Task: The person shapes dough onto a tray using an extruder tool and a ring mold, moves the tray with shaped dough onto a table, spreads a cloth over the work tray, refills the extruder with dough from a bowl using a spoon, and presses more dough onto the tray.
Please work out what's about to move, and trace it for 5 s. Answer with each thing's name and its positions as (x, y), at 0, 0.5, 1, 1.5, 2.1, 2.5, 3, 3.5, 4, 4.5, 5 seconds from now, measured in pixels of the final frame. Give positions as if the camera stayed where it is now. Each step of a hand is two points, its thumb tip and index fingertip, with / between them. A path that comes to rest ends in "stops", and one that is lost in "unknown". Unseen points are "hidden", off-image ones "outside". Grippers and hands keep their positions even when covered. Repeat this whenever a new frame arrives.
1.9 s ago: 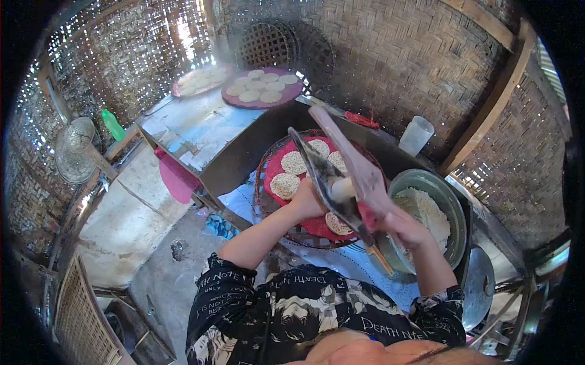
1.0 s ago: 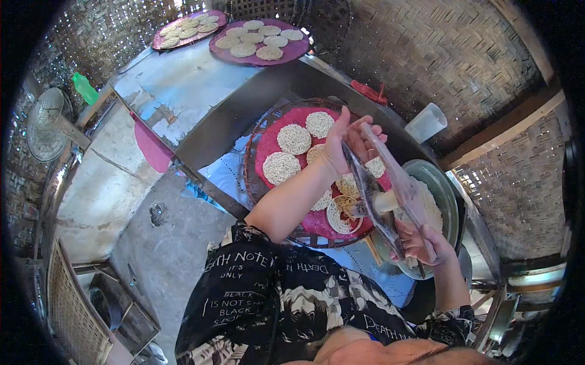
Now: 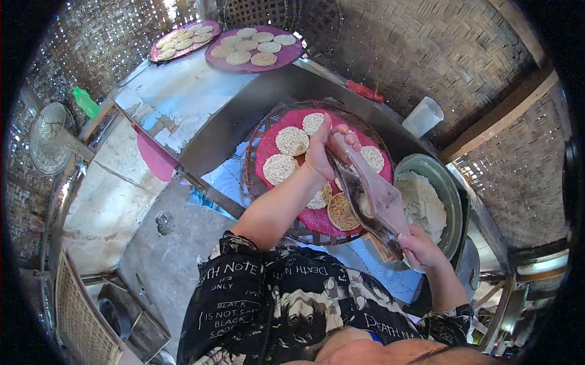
dark extruder barrel with handles: (358, 204) (411, 213) (378, 267) (370, 267) (355, 253) (363, 247) (366, 251) stops
wooden extruder plunger with white piston: (382, 196) (438, 228) (370, 270) (362, 268) (344, 260) stops
left hand: (323, 115)/(339, 131) (367, 200)/(363, 156) (351, 236)/(358, 187) (353, 229)/(347, 170) (236, 192)/(215, 187) (254, 196)/(240, 179) (270, 155)/(259, 151) (283, 186)/(266, 169) (273, 195)/(264, 177) (270, 195)/(265, 184) (267, 193)/(264, 183)
right hand: (400, 236)/(387, 237) (412, 288)/(407, 257) (370, 300)/(387, 277) (366, 300)/(382, 282) (350, 279)/(377, 259) (364, 267)/(378, 251) (395, 190)/(398, 187) (393, 179)/(394, 179) stops

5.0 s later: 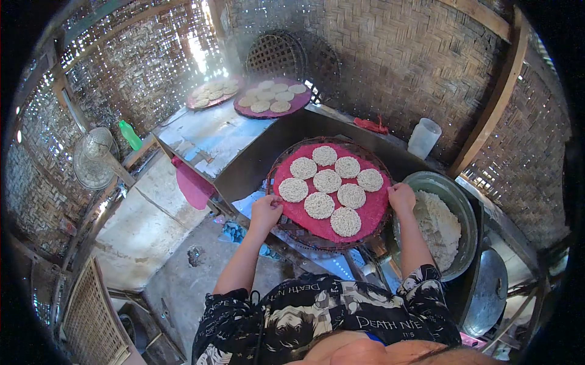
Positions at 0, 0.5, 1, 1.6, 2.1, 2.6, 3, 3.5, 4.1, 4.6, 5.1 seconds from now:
red cloth with dough rounds: (331, 192) (330, 191) (333, 188) (294, 148) (212, 133) stops
round purple cloth: (193, 184) (193, 184) (193, 184) (193, 184) (193, 184) (193, 184) (193, 184) (193, 184) (193, 184) (193, 185) (157, 170)
left hand: (281, 206)/(279, 199) (280, 207)/(277, 197) (282, 198)/(279, 185) (205, 133)/(213, 122) (168, 131)/(171, 123) (171, 138)/(175, 131) (172, 140)/(175, 135) (171, 143)/(172, 135) (170, 141)/(168, 134) (196, 194)/(202, 195) (143, 185)/(145, 179)
right hand: (390, 188)/(393, 190) (389, 183)/(390, 182) (388, 180)/(385, 167) (357, 118)/(351, 102) (244, 120)/(245, 111) (238, 133)/(241, 123) (240, 134)/(242, 127) (242, 131)/(246, 125) (240, 135)/(246, 127) (227, 127)/(232, 117) (223, 139)/(225, 129)

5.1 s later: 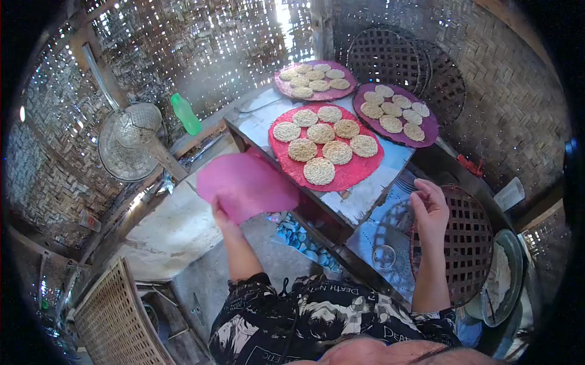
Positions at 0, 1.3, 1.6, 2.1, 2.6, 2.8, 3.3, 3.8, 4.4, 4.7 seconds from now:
dark extruder barrel with handles: (470, 322) (470, 322) (470, 322) (470, 322) (470, 322) (470, 322) (470, 322) (454, 312) (471, 327) (483, 326)
wooden extruder plunger with white piston: hidden hidden (450, 317) (450, 317) (450, 317) (450, 317) (450, 317) (444, 318) (467, 333) (492, 333)
white ring mold: (384, 256) hidden hidden hidden hidden hidden hidden hidden (437, 251) (449, 261)
round purple cloth: (247, 186) (461, 245) (460, 245) (464, 250) (458, 244) stops
left hand: (219, 203)/(219, 191) (434, 274)/(440, 260) (431, 278)/(431, 267) (428, 295)/(438, 277) (417, 287)/(438, 278) (414, 285)/(436, 276) (401, 270)/(402, 258) (379, 260)/(376, 253) (425, 250)/(424, 239) (440, 255)/(438, 248)
right hand: (414, 198)/(417, 183) (478, 272)/(489, 261) (478, 277)/(495, 265) (473, 267)/(491, 253) (467, 245)/(476, 231) (439, 254)/(444, 234) (495, 297)/(499, 295) (438, 325)/(461, 313) (461, 351)/(466, 333) (477, 353)/(482, 331)

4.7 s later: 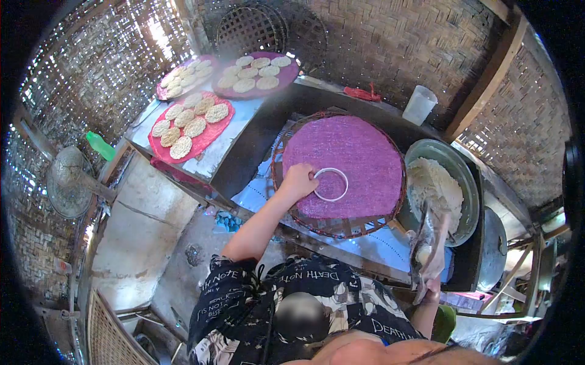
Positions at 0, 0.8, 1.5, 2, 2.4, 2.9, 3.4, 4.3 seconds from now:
dark extruder barrel with handles: (420, 248) (359, 198) (330, 183) (317, 174) (327, 171) (318, 175) (335, 153) (252, 181)
wooden extruder plunger with white piston: (436, 254) (393, 189) (350, 164) (332, 160) (340, 164) (330, 169) (347, 142) (233, 175)
white ring mold: (330, 184) (322, 195) (322, 195) (322, 195) (322, 195) (322, 195) (322, 195) (316, 181)
left hand: (315, 181)/(313, 176) (326, 147)/(333, 128) (285, 113)/(310, 107) (267, 106)/(290, 100) (284, 113)/(304, 113) (271, 116)/(293, 118) (335, 174)/(337, 149) (258, 169)/(244, 148)
right hand: (429, 283)/(429, 255) (405, 228)/(376, 209) (377, 175)/(362, 199) (354, 171)/(346, 191) (364, 176)/(366, 193) (353, 186)/(359, 197) (371, 164)/(364, 162) (333, 172)/(338, 172)

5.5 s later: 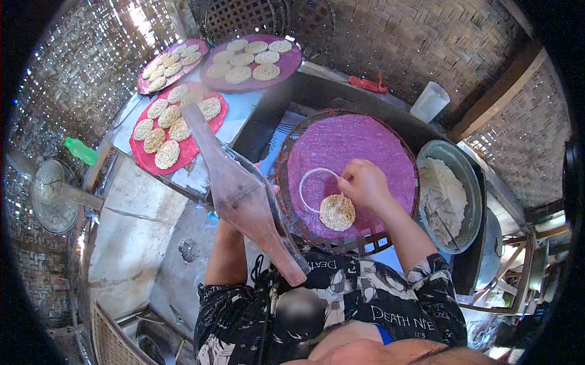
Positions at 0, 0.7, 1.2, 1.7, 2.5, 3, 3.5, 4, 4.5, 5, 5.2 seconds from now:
dark extruder barrel with handles: (261, 193) (249, 176) (326, 171) (314, 174) (320, 161) (385, 170) (451, 235) (468, 213) (481, 217) (477, 226) (467, 235)
wooden extruder plunger with white piston: (238, 193) (270, 171) (342, 161) (326, 166) (337, 160) (402, 168) (487, 251) (519, 230) (486, 207) (478, 220) (469, 228)
long-handled spoon: (446, 229) (446, 229) (446, 229) (446, 229) (446, 229) (446, 229) (446, 229) (446, 229) (446, 220) (441, 190) (434, 189)
left hand: (272, 192)/(254, 167) (283, 179)/(271, 166) (259, 91)/(293, 85) (248, 106)/(274, 107) (304, 148)/(309, 150) (348, 178)/(348, 153) (450, 238)/(453, 231) (470, 222)/(473, 210) (483, 222)/(477, 205) (480, 231)/(470, 212) (470, 235)/(461, 218)
right hand: (343, 180)/(349, 180) (325, 173)/(325, 170) (368, 170)/(357, 198) (352, 177)/(352, 201) (359, 181)/(354, 188) (414, 197)/(398, 208) (487, 239)/(502, 226) (532, 228)/(538, 227) (442, 232)/(443, 228) (440, 200)/(439, 199) (431, 207)/(430, 201)

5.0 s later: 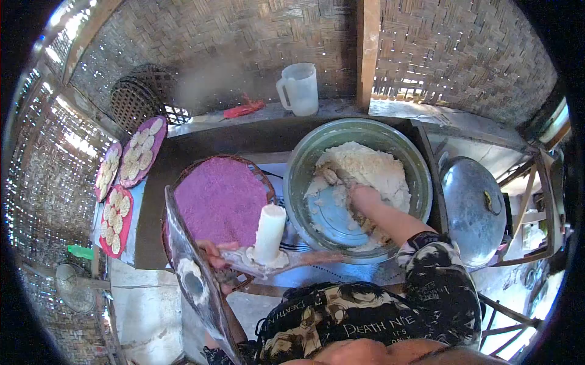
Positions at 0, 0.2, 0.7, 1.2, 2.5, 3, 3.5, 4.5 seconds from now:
dark extruder barrel with handles: (194, 281) (187, 290) (200, 291) (313, 232) (307, 211) (291, 206) (293, 198) (301, 201)
wooden extruder plunger with white piston: (267, 257) (254, 270) (263, 286) (310, 279) (313, 251) (306, 245) (304, 239) (311, 246)
long-handled spoon: (347, 182) (343, 183) (354, 220) (408, 223) (407, 194) (401, 184) (406, 171) (410, 181)
scoop of white dough: (327, 174) (325, 178) (328, 219) (357, 210) (338, 196) (314, 186) (315, 179) (311, 182)
left hand: (233, 282)/(215, 258) (223, 286)/(206, 266) (232, 283)/(214, 269) (329, 231)/(326, 197) (322, 209)/(321, 189) (318, 211)/(325, 184) (310, 204)/(313, 181) (317, 204)/(313, 183)
right hand: (355, 193)/(357, 191) (351, 204)/(349, 197) (357, 219)/(360, 217) (425, 226)/(407, 225) (384, 209)/(383, 202) (407, 191)/(409, 178) (415, 176)/(416, 165) (418, 184)/(421, 175)

